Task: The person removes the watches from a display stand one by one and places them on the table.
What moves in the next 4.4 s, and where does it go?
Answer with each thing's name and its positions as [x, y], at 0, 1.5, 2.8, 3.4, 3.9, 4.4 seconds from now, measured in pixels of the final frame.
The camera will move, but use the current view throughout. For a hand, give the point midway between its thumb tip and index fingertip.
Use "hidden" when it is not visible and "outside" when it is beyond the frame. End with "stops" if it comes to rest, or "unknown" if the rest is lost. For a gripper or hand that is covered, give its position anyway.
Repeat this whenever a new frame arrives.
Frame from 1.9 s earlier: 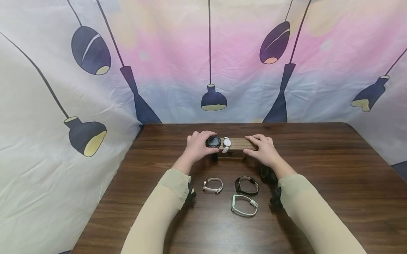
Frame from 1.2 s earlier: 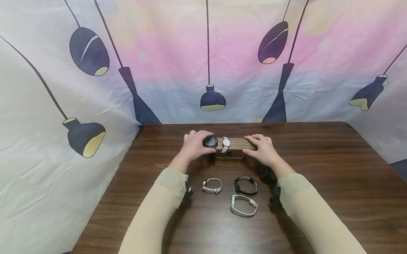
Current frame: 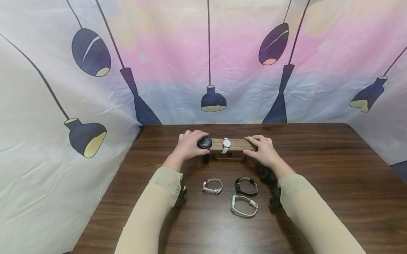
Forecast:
black round-faced watch: [205, 144] [202, 144] [201, 144] [197, 146] [194, 151] [193, 155]
left hand: [204, 143] [201, 143] [200, 144] [196, 145] [192, 149] [192, 155]

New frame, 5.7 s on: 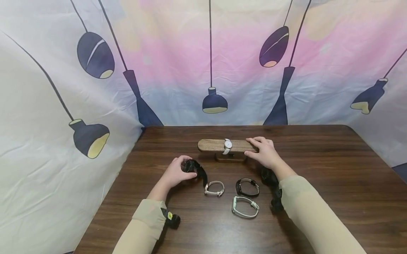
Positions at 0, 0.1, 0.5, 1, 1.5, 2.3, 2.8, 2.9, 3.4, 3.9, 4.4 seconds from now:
black round-faced watch: [193, 169] [193, 170] [193, 173] [194, 176] [194, 177] [199, 178] stops
left hand: [189, 167] [188, 168] [187, 172] [186, 175] [185, 176] [184, 171] [184, 166] [184, 165] [187, 163] [189, 160] [193, 154]

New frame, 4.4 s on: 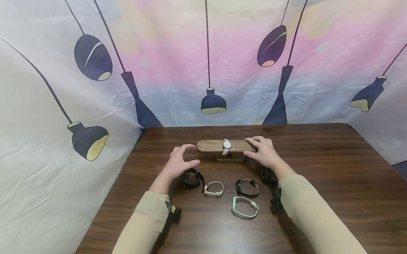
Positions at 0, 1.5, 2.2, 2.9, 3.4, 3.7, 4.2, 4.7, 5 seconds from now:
white round-faced watch: [227, 145] [227, 145] [227, 145] [227, 145] [226, 146] [224, 146] [223, 145] [221, 145] [216, 146]
left hand: [192, 154] [212, 147] [220, 146] [223, 145] [223, 145] [222, 146] [222, 146] [220, 146] [213, 145]

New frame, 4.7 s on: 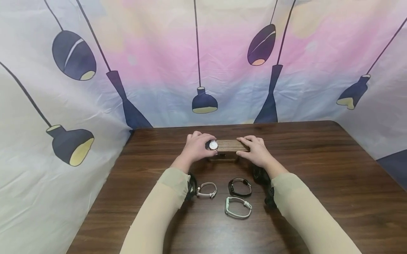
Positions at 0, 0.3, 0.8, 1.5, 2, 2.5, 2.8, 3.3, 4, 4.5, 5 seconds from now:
white round-faced watch: [213, 145] [208, 146] [200, 146] [199, 147] [200, 147] [200, 147] [197, 147] [197, 147] [191, 148] [186, 150] [184, 153]
left hand: [211, 146] [205, 146] [198, 146] [198, 148] [198, 148] [197, 149] [194, 148] [194, 149] [187, 149] [184, 150] [180, 153]

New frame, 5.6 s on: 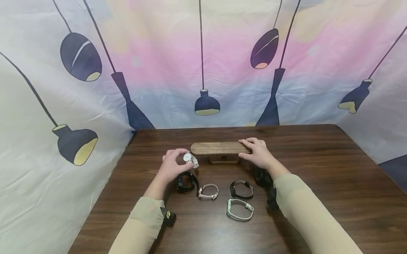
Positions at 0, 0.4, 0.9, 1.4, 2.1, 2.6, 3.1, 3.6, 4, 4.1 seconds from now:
white round-faced watch: [189, 159] [192, 162] [195, 166] [198, 171] [201, 182] [203, 190] [204, 197] [204, 200] [205, 204] [205, 204]
left hand: [186, 159] [188, 162] [190, 166] [193, 172] [197, 182] [199, 193] [198, 200] [197, 202] [198, 206] [198, 207]

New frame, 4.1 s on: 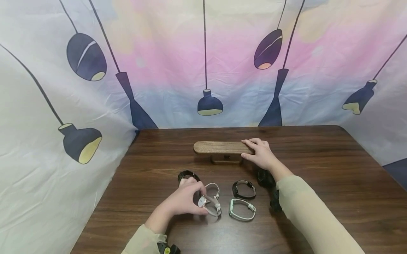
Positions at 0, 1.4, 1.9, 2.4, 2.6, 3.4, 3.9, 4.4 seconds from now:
white round-faced watch: [208, 204] [209, 204] [212, 203] [215, 204] stops

